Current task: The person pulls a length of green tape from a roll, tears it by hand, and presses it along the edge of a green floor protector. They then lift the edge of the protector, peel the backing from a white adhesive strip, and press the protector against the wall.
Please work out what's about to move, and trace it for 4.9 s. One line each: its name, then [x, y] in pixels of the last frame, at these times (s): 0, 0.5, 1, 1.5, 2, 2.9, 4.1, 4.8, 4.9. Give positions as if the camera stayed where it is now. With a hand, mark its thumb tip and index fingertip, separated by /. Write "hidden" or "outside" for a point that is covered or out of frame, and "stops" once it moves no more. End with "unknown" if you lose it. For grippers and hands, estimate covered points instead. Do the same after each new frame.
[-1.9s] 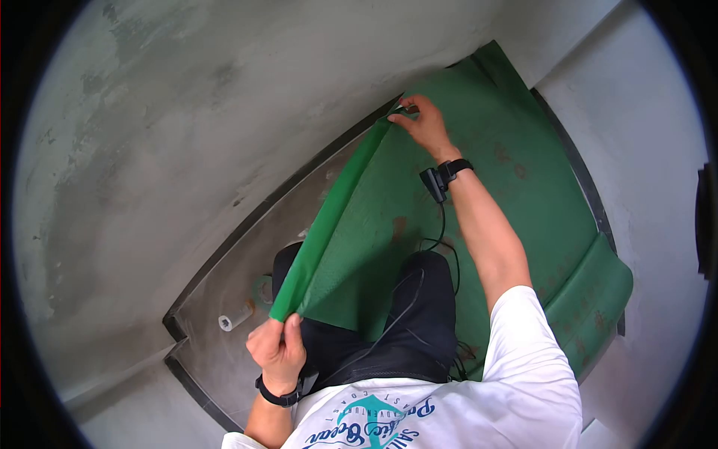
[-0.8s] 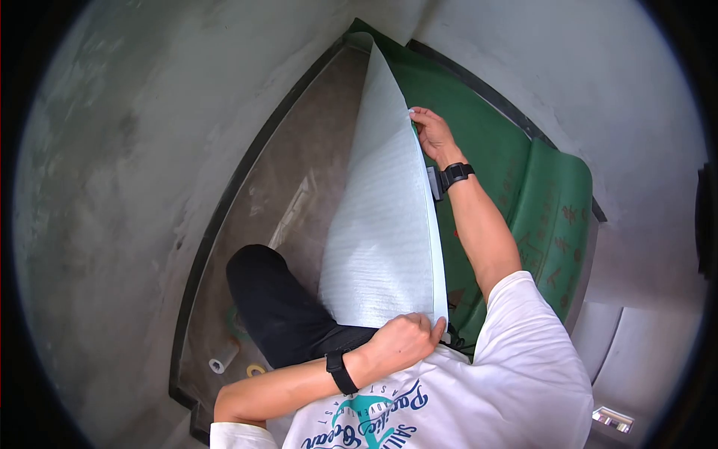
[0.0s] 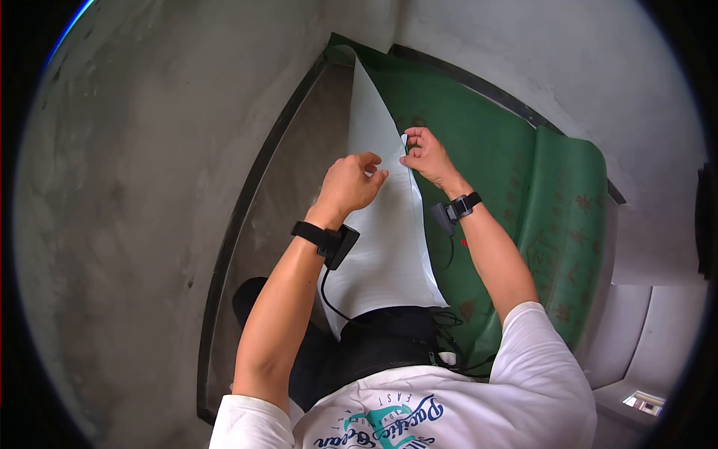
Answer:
green floor protector sheet: [460, 191] [468, 198] [466, 202] [464, 207] [462, 218] [457, 212] [462, 185] [475, 170] [481, 164]
strip of green tape: [423, 219] [420, 218] [425, 223] [417, 225] [418, 222] [391, 218] [381, 178] [415, 188] [415, 185]
left hand: [384, 178]/[377, 166] [388, 218]/[377, 199] [378, 191]/[366, 179] [381, 196]/[374, 181] [377, 189]/[374, 176] [370, 183]/[366, 172] [405, 265]/[404, 257] [385, 133]/[364, 132] [380, 127]/[370, 119]
right hand: [401, 159]/[405, 134] [393, 153]/[396, 128] [387, 153]/[390, 130] [381, 150]/[376, 155] [381, 158]/[377, 162] [390, 229]/[398, 231] [394, 233]/[396, 232] [418, 264]/[411, 261] [418, 267]/[414, 265]

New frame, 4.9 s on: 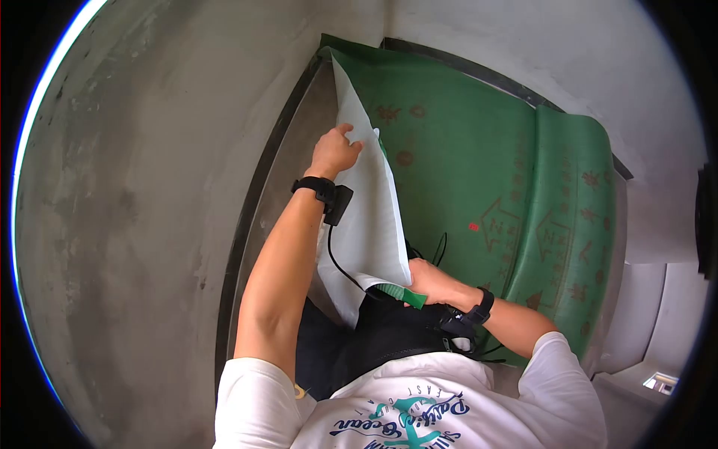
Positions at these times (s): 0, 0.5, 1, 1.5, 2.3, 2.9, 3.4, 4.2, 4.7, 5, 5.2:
green floor protector sheet: [466, 185] [461, 183] [461, 179] [457, 171] [457, 168] [455, 166] stops
strip of green tape: [397, 208] [399, 208] [407, 204] [415, 203] [416, 203] [415, 202] [411, 202] stops
left hand: [360, 144]/[350, 132] [372, 146]/[379, 125] [374, 141]/[377, 138] [379, 143]/[382, 139] [380, 144]/[372, 138] [370, 142]/[366, 139] [375, 147]/[375, 138] [367, 151]/[363, 153] [364, 153]/[363, 153] [369, 146]/[367, 150] [370, 146]/[367, 149]
right hand: [400, 291]/[396, 286] [404, 290]/[404, 280] [417, 261]/[421, 252] [387, 140]/[393, 145] [387, 140]/[388, 143] [385, 138]/[386, 141] [382, 144]/[384, 147] [386, 146]/[389, 148] [380, 149]/[379, 152] stops

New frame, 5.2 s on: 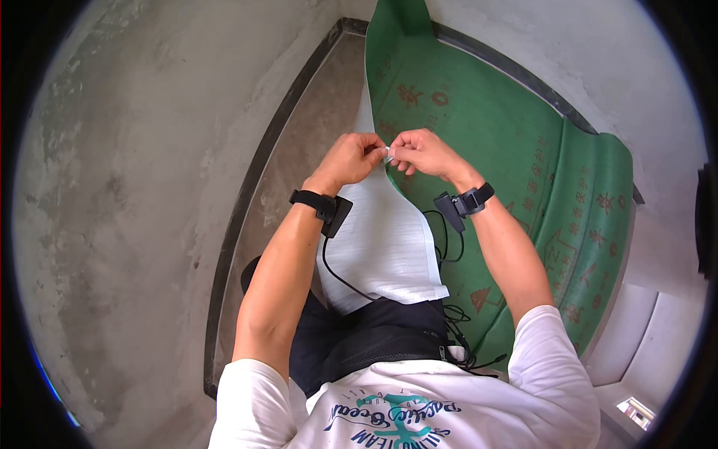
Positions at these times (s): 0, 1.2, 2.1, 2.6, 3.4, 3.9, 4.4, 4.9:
green floor protector sheet: [471, 191] [468, 179] [475, 196] [474, 193] [474, 199] [466, 178] [471, 172] [474, 185]
strip of green tape: [423, 217] [419, 207] [408, 225] [407, 221] [400, 229] [398, 199] [405, 195] [405, 214]
left hand: [383, 153]/[380, 155] [374, 150]/[378, 140] [363, 155]/[361, 128] [362, 158]/[359, 164] [343, 146]/[347, 159] [367, 115]/[361, 127] [364, 110]/[360, 121] [338, 155]/[340, 156]
right hand: [393, 153]/[393, 157] [392, 140]/[391, 145] [375, 149]/[362, 141] [377, 140]/[370, 138] [367, 146]/[368, 144] [371, 138]/[369, 133] [375, 137]/[372, 130] [365, 138]/[370, 133]

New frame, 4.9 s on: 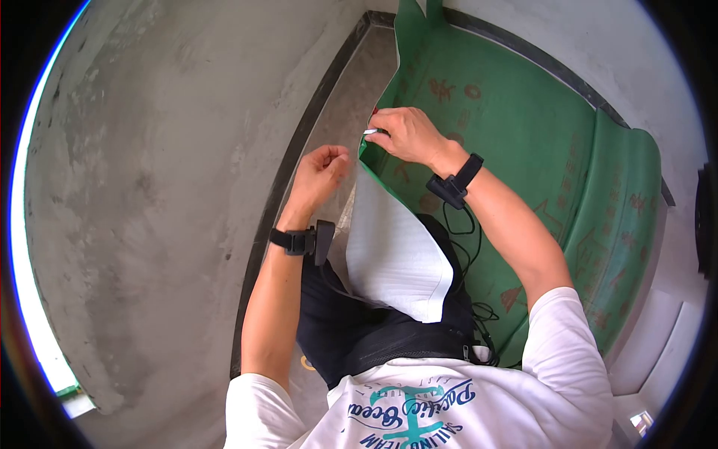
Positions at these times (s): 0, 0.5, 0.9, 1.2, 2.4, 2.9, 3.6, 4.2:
green floor protector sheet: [488, 185] [503, 210] [505, 250] [509, 237] [426, 232] [425, 210] [421, 224] [417, 234]
strip of green tape: [414, 216] [428, 227] [441, 218] [430, 207] [307, 222] [327, 212] [320, 205] [313, 209]
left hand: [345, 156]/[349, 156] [395, 339]/[394, 303] [477, 334]/[497, 299] [513, 304]/[495, 288] [278, 306]/[267, 293] [298, 285]/[296, 285] [295, 270]/[294, 272] [294, 271]/[294, 273]
right hand: [371, 138]/[377, 133] [364, 136]/[372, 127] [363, 136]/[368, 123] [365, 140]/[369, 127] [372, 125]/[379, 108] [380, 138]/[381, 124] [364, 133]/[372, 115] [351, 137]/[366, 114]

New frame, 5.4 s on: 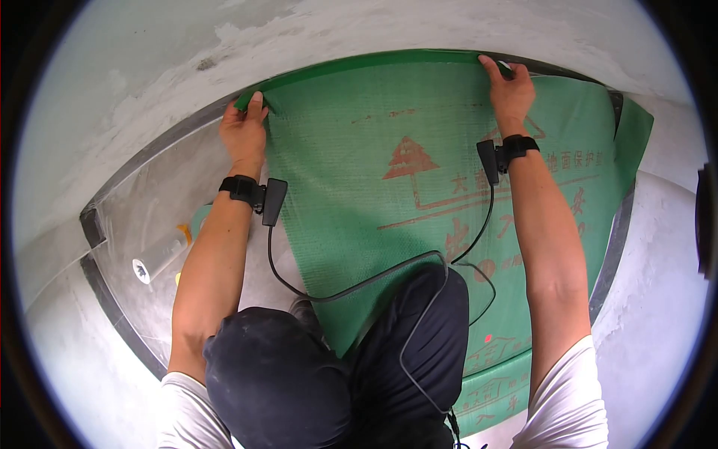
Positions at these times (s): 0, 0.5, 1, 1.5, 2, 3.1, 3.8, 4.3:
green floor protector sheet: [438, 191] [427, 195] [428, 196] [439, 195] [432, 197] [428, 200] [423, 198] [424, 196]
left hand: [258, 94]/[257, 94] [258, 93]/[257, 93] [258, 92]/[257, 94] [256, 93]/[256, 96] [256, 93]/[257, 94] [257, 93]/[258, 94] [256, 95]/[250, 109] [257, 90]/[261, 92]

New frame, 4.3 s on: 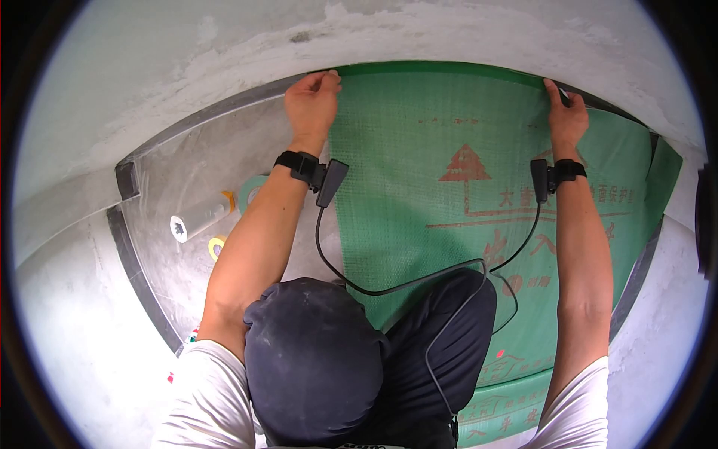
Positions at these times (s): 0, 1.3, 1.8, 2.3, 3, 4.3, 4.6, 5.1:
green floor protector sheet: [477, 202] [486, 205] [502, 206] [504, 207] [503, 206] [482, 204] [471, 203] [491, 210]
strip of green tape: [438, 67] [442, 65] [451, 65] [456, 65] [457, 66] [442, 68] [432, 69] [441, 70]
left hand: [335, 72]/[336, 75] [436, 84]/[436, 69] [470, 90]/[472, 68] [475, 98]/[480, 70] [482, 99]/[485, 72] [330, 93]/[331, 74] [363, 97]/[363, 83] [338, 107]/[329, 91]

